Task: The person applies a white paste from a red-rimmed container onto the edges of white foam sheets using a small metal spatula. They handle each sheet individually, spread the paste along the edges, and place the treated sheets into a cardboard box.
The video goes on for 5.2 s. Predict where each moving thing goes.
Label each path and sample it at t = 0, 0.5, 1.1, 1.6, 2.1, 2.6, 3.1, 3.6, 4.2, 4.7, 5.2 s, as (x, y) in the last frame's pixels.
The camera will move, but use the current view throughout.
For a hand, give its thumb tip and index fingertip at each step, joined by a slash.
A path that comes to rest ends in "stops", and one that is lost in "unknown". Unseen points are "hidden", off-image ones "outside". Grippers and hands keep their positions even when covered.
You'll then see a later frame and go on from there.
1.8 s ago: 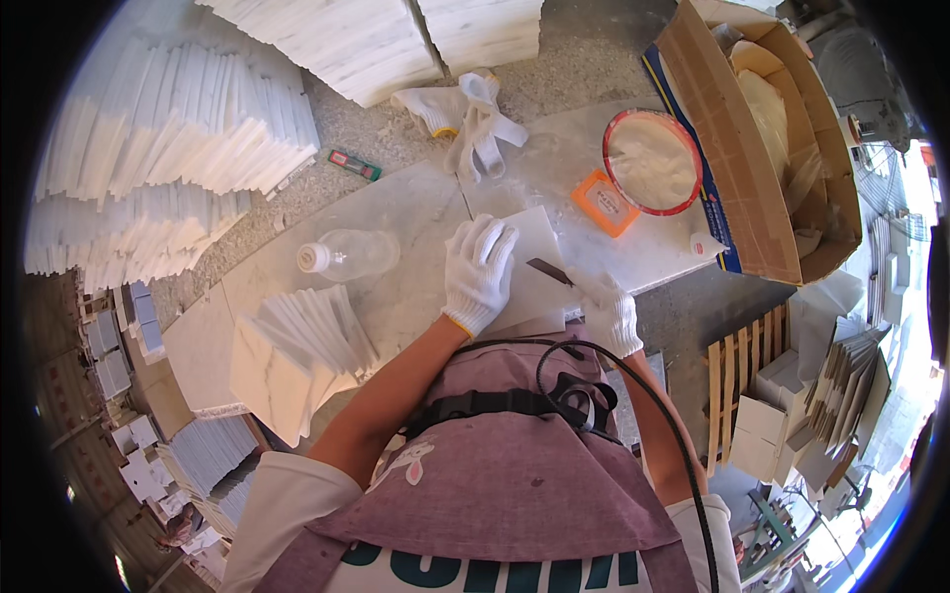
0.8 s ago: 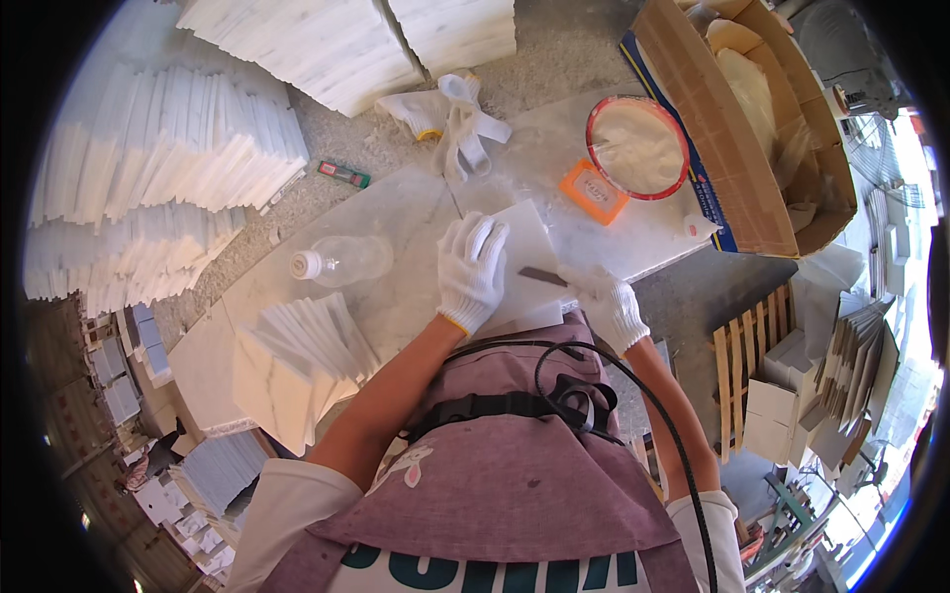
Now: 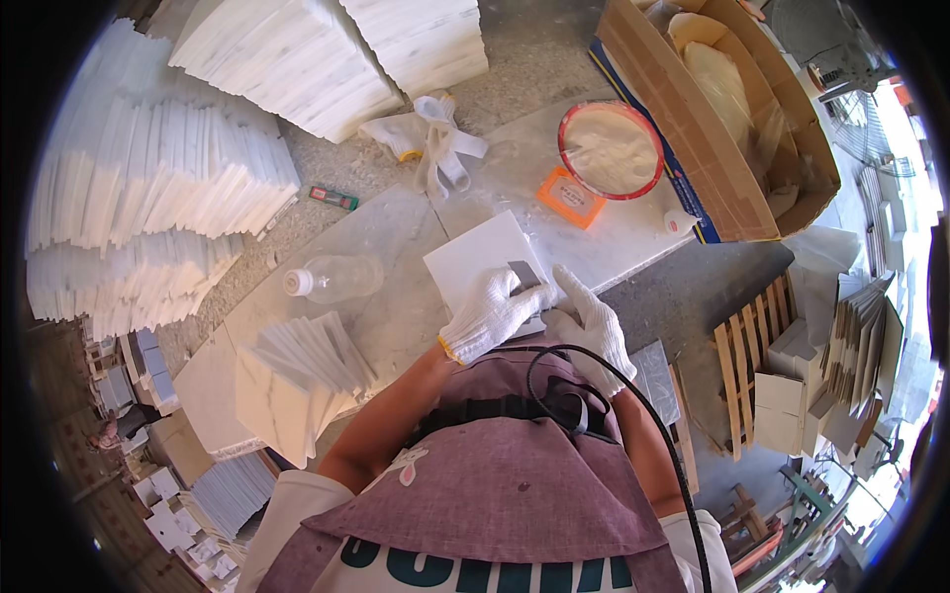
white square tile: (484, 267) (498, 274) (493, 272) (490, 275) (519, 226) (517, 210) (515, 204) (529, 198) stops
small metal spatula: (527, 277) (555, 312) (528, 303) (606, 273) (616, 181) (602, 186) (613, 181) (615, 183) (614, 185) (612, 191) (619, 196)
left hand: (550, 298)/(537, 300) (500, 256)/(489, 221) (508, 242)/(492, 216) (483, 226)/(488, 212) (493, 165)/(496, 165) (486, 153)/(491, 156) (485, 148)/(487, 151) (502, 141)/(504, 143) (502, 142)/(505, 144) (505, 143)/(508, 145) (501, 146)/(503, 152)
right hand: (552, 318)/(554, 279) (570, 335)/(570, 324) (544, 322)/(544, 311) (607, 295)/(600, 287) (637, 200)/(638, 189) (621, 199)/(620, 187) (636, 206)/(630, 193) (641, 208)/(637, 191) (644, 211)/(640, 192) (636, 214)/(633, 198) (634, 220)/(632, 207)

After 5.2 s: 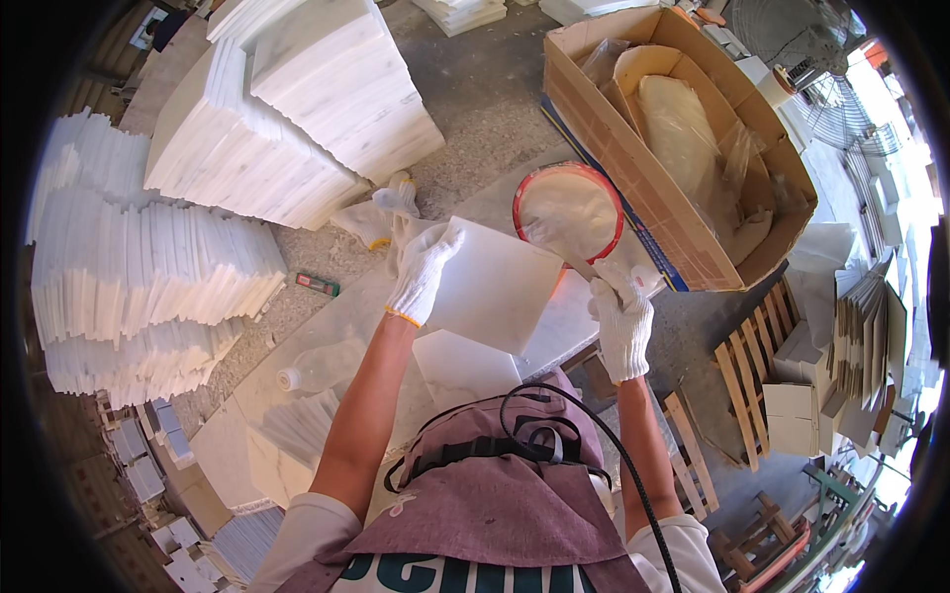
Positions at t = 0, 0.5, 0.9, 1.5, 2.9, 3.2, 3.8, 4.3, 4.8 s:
white square tile: (490, 283) (482, 294) (476, 305) (471, 340) (479, 339) stops
small white glue bottle: (647, 277) (647, 277) (647, 277) (645, 279) (553, 336) (556, 336) (556, 335) (564, 335) (637, 305)
left hand: (458, 230)/(463, 232) (445, 239)/(454, 242) (439, 249)/(448, 254) (444, 293)/(450, 293) (458, 289)/(464, 285) (458, 289)/(464, 285) (459, 289)/(465, 286) (460, 288)/(465, 287) (458, 287)/(464, 296)
right hand: (596, 285)/(593, 271) (612, 279)/(613, 264) (583, 262)/(590, 247) (634, 288)/(658, 279) (545, 344)/(563, 325) (546, 341)/(567, 324) (544, 338)/(565, 322) (558, 341)/(572, 317) (632, 315)/(636, 299)

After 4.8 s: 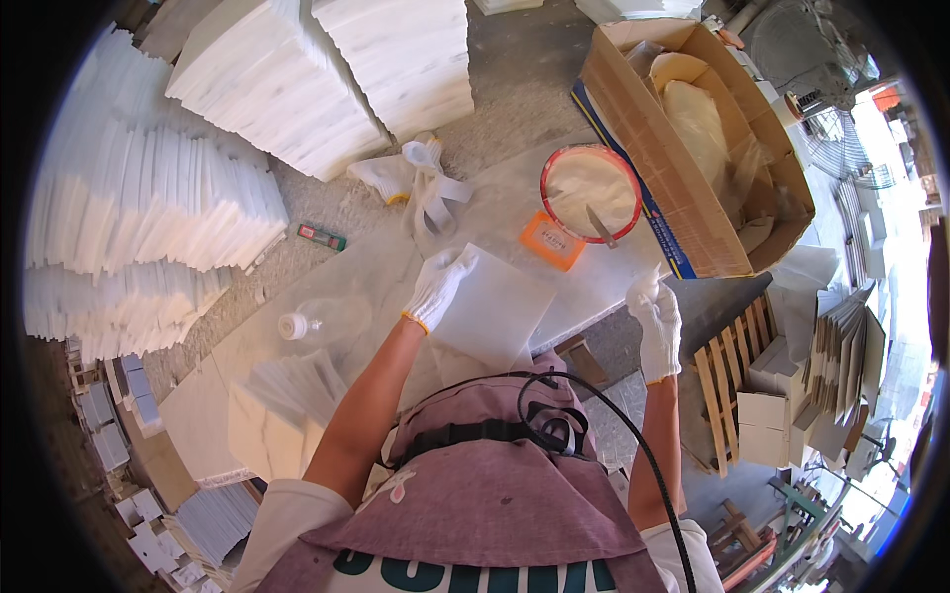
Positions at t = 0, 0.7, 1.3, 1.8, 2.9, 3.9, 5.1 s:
white square tile: (488, 307) (486, 309) (488, 309) (488, 309) (480, 306) (509, 216) (474, 301)
small metal spatula: (600, 225) (600, 225) (599, 228) (599, 233) (601, 272) (595, 222) (567, 297)
small white glue bottle: (644, 288) (654, 268) stops
left hand: (473, 252)/(475, 263) (469, 257)/(473, 263) (469, 253)/(474, 262) (468, 253)/(474, 263) (478, 242)/(473, 258) (525, 148)/(500, 163) (492, 244)/(477, 253)
right hand: (640, 297)/(643, 282) (649, 288)/(678, 277) (602, 244)/(611, 227) (618, 256)/(617, 246) (616, 295)/(613, 284) (613, 239)/(613, 229) (588, 315)/(583, 301)

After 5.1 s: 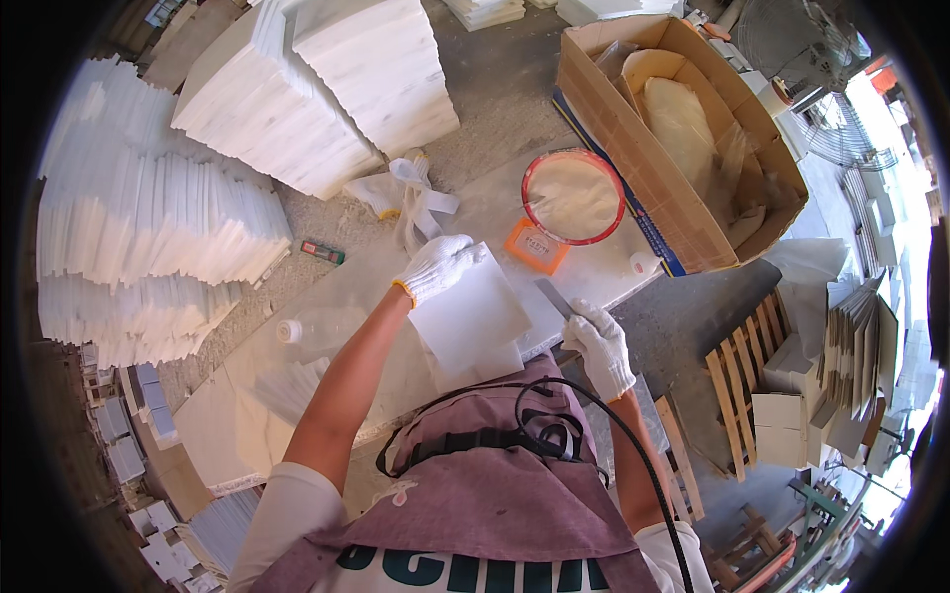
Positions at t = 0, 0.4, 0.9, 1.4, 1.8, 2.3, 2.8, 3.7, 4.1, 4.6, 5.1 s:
small metal spatula: (557, 299) (524, 299) (511, 297) (507, 296) (513, 304) (509, 296) (510, 301) (554, 348) (500, 341) (514, 368) (509, 361)
left hand: (483, 251)/(470, 260) (485, 262)/(475, 250) (486, 351)/(482, 317) (489, 361)/(487, 326) (489, 361)/(487, 325) (489, 363)/(487, 325) (490, 363)/(488, 326) (488, 359)/(486, 323) (512, 348)/(516, 351) (519, 382)/(503, 380) (482, 302)/(466, 278)
right hand: (580, 318)/(575, 304) (548, 312)/(545, 300) (537, 305)/(530, 291) (539, 303)/(527, 291) (544, 310)/(532, 297) (539, 301)/(528, 290) (538, 306)/(528, 295) (578, 347)/(567, 335) (532, 367)/(532, 336) (528, 391)/(527, 367) (518, 384)/(517, 373)

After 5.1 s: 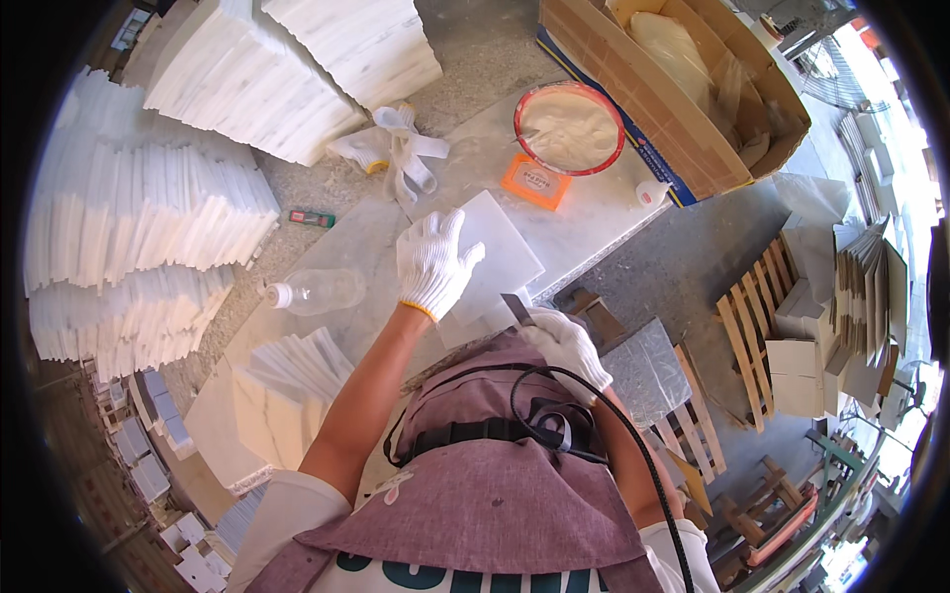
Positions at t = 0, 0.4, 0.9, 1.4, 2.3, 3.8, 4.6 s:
white square tile: (478, 258) (478, 257) (473, 258) (512, 250) (520, 262) stops
small metal spatula: (518, 310) (499, 287) (505, 283) (530, 297) (615, 256) (568, 197) (570, 208)
left hand: (483, 247)/(462, 224) (482, 230)/(458, 205) (477, 234)/(456, 234) (462, 259)/(467, 235) (482, 293)/(484, 259) (500, 291)/(510, 263) (518, 294)/(526, 257)
right hand: (530, 333)/(527, 323) (507, 309)/(505, 307) (510, 309)/(508, 306) (530, 315)/(524, 294) (606, 284)/(600, 266) (588, 226)/(583, 199) (590, 234)/(586, 211)

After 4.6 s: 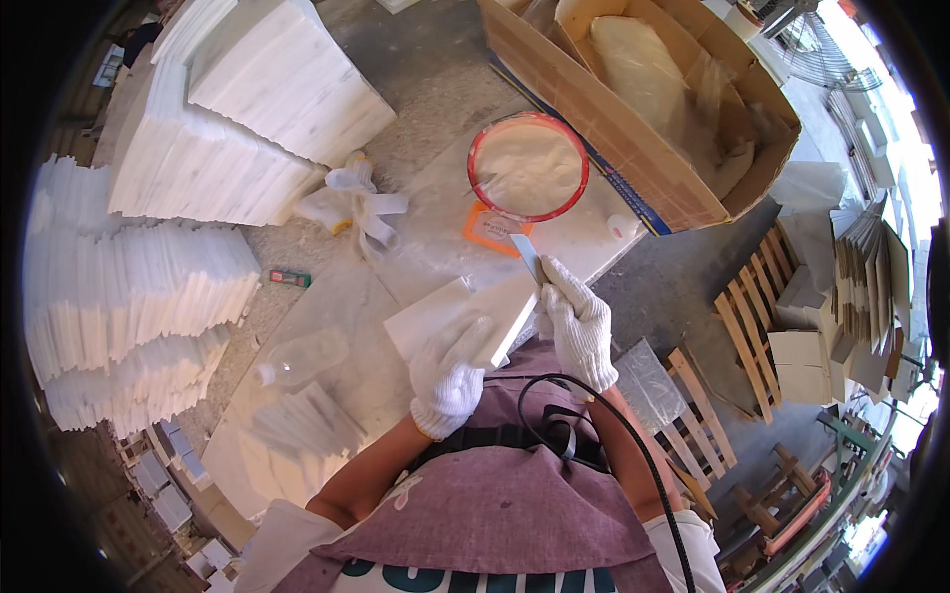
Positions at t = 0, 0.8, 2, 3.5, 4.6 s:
white square tile: (484, 323) (494, 349) (499, 355) (493, 328) (481, 325)
small metal spatula: (530, 258) (550, 323) (550, 343) (551, 269) (530, 252)
left hand: (482, 354)/(484, 322) (491, 380)/(517, 369) (501, 394)/(522, 381) (479, 368)/(478, 343) (469, 357)/(467, 329)
right hand: (552, 286)/(548, 259) (584, 334)/(566, 316) (579, 349)/(562, 334) (572, 302)/(567, 272) (549, 291)/(543, 261)

